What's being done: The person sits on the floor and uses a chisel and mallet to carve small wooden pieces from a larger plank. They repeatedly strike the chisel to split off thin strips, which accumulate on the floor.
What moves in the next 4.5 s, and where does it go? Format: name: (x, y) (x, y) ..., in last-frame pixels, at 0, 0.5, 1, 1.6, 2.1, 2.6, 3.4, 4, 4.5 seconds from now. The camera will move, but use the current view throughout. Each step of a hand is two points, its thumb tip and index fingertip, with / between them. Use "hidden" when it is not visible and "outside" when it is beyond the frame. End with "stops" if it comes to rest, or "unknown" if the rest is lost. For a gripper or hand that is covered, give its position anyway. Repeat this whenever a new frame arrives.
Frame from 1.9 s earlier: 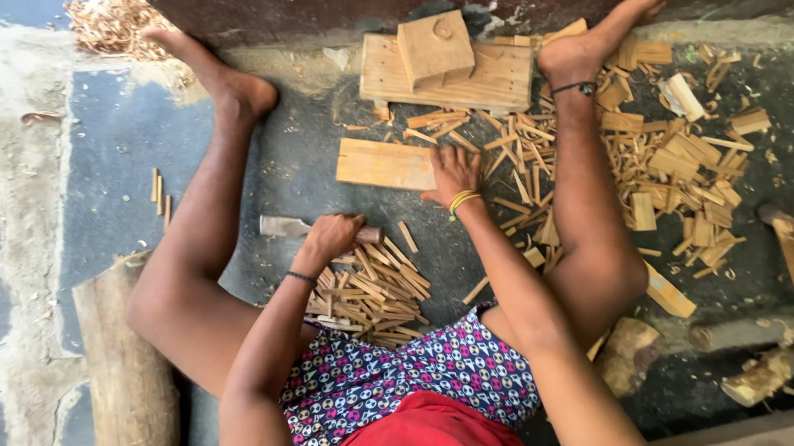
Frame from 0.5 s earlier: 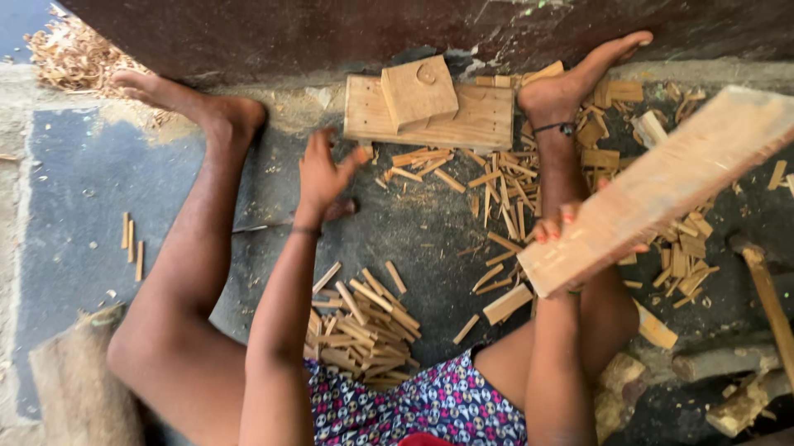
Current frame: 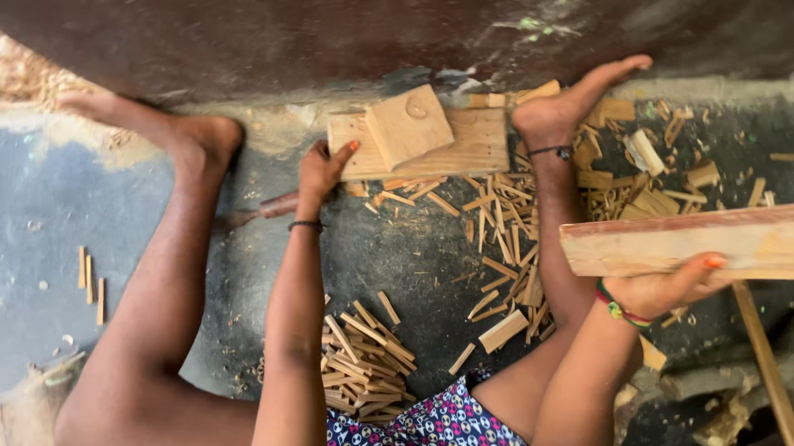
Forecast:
long pale wooden plank: (682, 245) (611, 39) (366, 9) (415, 46) (388, 43) (416, 38) stops
square wooden block: (409, 126) (409, 126) (409, 126) (409, 126) (414, 115) (405, 114) (403, 108) (397, 109) (404, 115)
left hand: (354, 147)/(337, 150) (344, 137)/(319, 129) (389, 50)/(377, 29) (384, 78)/(370, 71) (370, 83)/(359, 67) (378, 70)/(368, 70) (365, 167)/(361, 137) (363, 167)/(358, 132) (444, 136)/(413, 92)
right hand: (720, 275)/(748, 237) (563, 71)/(608, 54) (392, 41)/outside (419, 75)/(432, 65) (414, 127)/(439, 70) (394, 152)/(412, 102) (405, 148)/(406, 102) (403, 146)/(420, 112) (502, 197)/(526, 185)

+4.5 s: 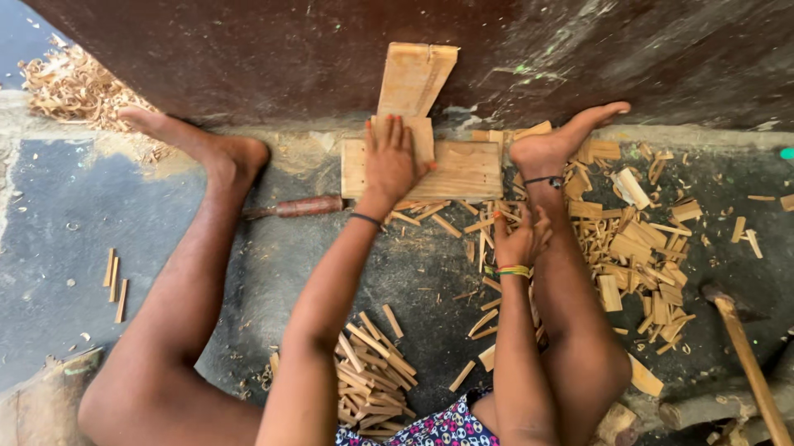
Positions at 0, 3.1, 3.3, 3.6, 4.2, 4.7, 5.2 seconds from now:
pile of thin split wooden sticks: (370, 375) (345, 276) (339, 278) (338, 271) (341, 281) (337, 271) (338, 268)
loose wood scraps and splinters: (502, 235) (502, 235) (502, 235) (492, 226) (525, 227) (515, 259) (513, 253)
right hand: (494, 217)/(517, 207) (380, 289)/(405, 250) (371, 295)/(387, 258) (390, 223)/(389, 210) (488, 241)/(491, 236) (416, 224)/(411, 217) (396, 209)/(371, 201)

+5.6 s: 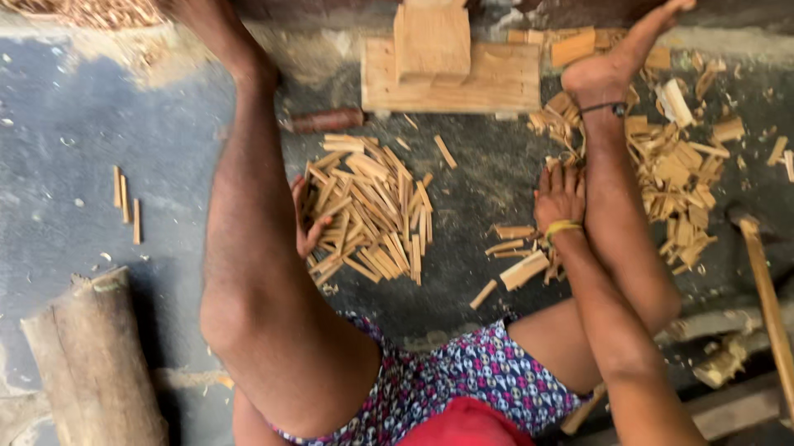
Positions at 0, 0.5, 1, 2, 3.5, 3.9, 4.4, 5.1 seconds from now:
wide chisel with brown handle: (292, 124) (292, 124) (296, 141) (500, 254) (515, 217) (511, 213) (504, 210) (482, 173)
pile of thin split wooden sticks: (367, 211) (376, 219) (386, 232) stops
loose wood scraps and splinters: (558, 186) (561, 233) stops
single thin wooden strip: hidden hidden hidden hidden (457, 100) (445, 71) (458, 59) (455, 56)
left hand: outside (197, 5)/outside (194, 21)/(161, 7) (208, 384)/(205, 372) (448, 90)/(446, 84) (436, 58)/(455, 41) (444, 93)/(446, 63) (453, 87)/(447, 57)
right hand: (533, 192)/(544, 168) (407, 203)/(418, 173) (327, 154)/(324, 115) (486, 315)/(481, 296) (495, 263)/(499, 264) (491, 252)/(494, 251) (489, 253)/(491, 251) (476, 217)/(492, 188)

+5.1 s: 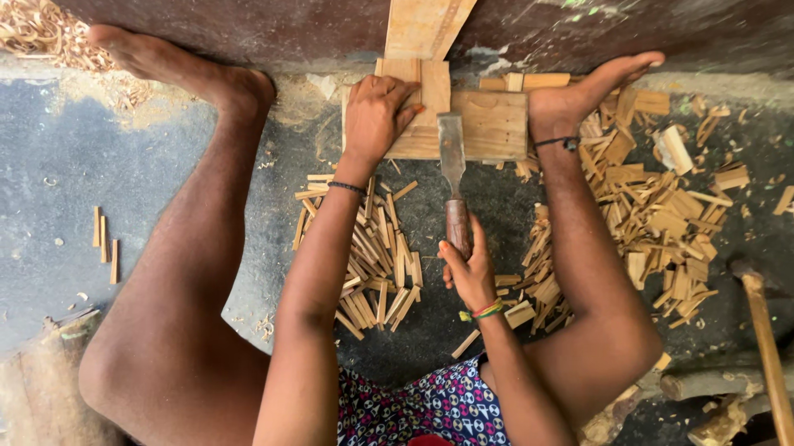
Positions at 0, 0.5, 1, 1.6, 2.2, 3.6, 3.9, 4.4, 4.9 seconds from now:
wide chisel with brown handle: (455, 198) (453, 199) (441, 196) (439, 196) (438, 189) (480, 174) (486, 198) (465, 193) (440, 191)
single thin wooden strip: (418, 81) (412, 81) (412, 81) (412, 81) (412, 81) (413, 97) (409, 93) (410, 83) (406, 68)
left hand: (421, 111)/(413, 80) (465, 158)/(454, 121) (493, 190)/(464, 182) (491, 181)/(464, 175) (492, 175)/(455, 166) (411, 117)/(400, 94) (412, 121)/(408, 94) (424, 124)/(405, 63) (492, 177)/(469, 167)
right hand: (445, 245)/(465, 214) (451, 249)/(469, 212) (449, 244)/(459, 212) (450, 239)/(458, 209) (440, 230)/(455, 197) (486, 211)/(489, 181) (492, 233)/(497, 206) (471, 240)/(483, 208) (451, 229)/(461, 199)

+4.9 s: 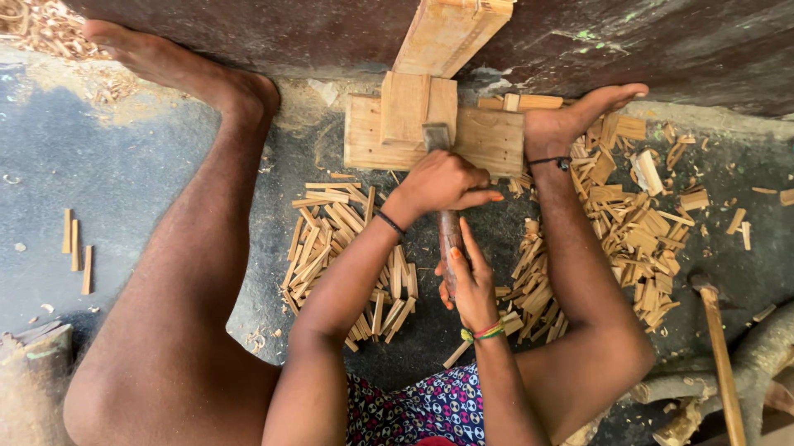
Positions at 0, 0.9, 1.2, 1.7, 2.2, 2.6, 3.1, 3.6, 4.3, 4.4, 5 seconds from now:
wide chisel with brown handle: (445, 211) (441, 188) (439, 176) (432, 159) (479, 190) (463, 204) (467, 205) (467, 206) (458, 213) (453, 216) (443, 216)
left hand: (500, 202)/(475, 189) (493, 176)/(457, 167) (493, 164)/(451, 155) (485, 143)/(464, 130) (432, 138)/(426, 113) (432, 148)/(427, 103) (424, 130)/(426, 115) (424, 130)/(433, 100) (483, 188)/(473, 146) (498, 204)/(487, 174) (490, 202)/(462, 197)
right hand: (455, 250)/(464, 219) (444, 229)/(455, 198) (439, 214)/(453, 185) (432, 192)/(443, 166) (483, 230)/(487, 204) (469, 240)/(477, 214) (471, 244)/(480, 217) (470, 246)/(481, 218) (465, 253)/(473, 223) (461, 255)/(468, 224) (454, 255)/(460, 224)

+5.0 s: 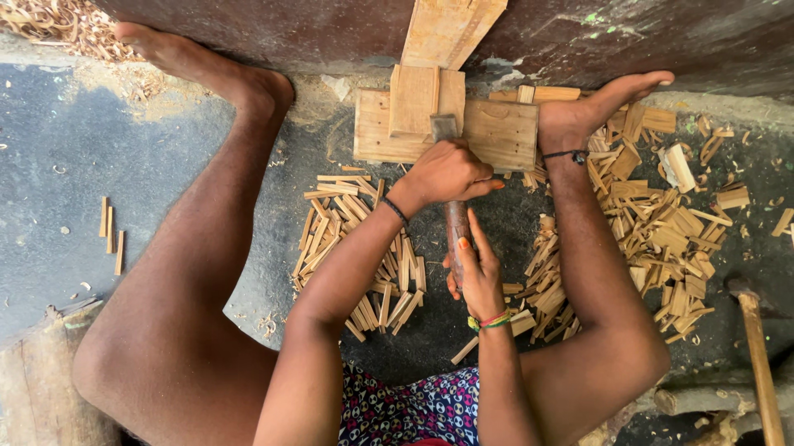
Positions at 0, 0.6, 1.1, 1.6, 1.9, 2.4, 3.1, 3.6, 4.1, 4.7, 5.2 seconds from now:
wide chisel with brown handle: (453, 202) (453, 201) (449, 164) (450, 149) (535, 175) (469, 202) (460, 197) (457, 195) (450, 191) (446, 167) (449, 156)
left hand: (500, 188)/(472, 183) (495, 184)/(466, 180) (489, 150)/(467, 151) (501, 123)/(482, 119) (549, 184)/(534, 170) (515, 191)/(494, 182) (507, 182)/(484, 176) (505, 181)/(475, 173) (500, 183)/(467, 173) (497, 160)/(472, 150) (491, 132)/(470, 130)
right hand: (463, 241)/(470, 210) (460, 240)/(468, 209) (448, 204)/(463, 176) (467, 184)/(470, 156) (539, 206)/(538, 181) (480, 239)/(485, 205) (473, 234)/(478, 201) (469, 230)/(475, 198) (453, 229)/(463, 198) (447, 201)/(458, 176) (458, 192)/(466, 166)

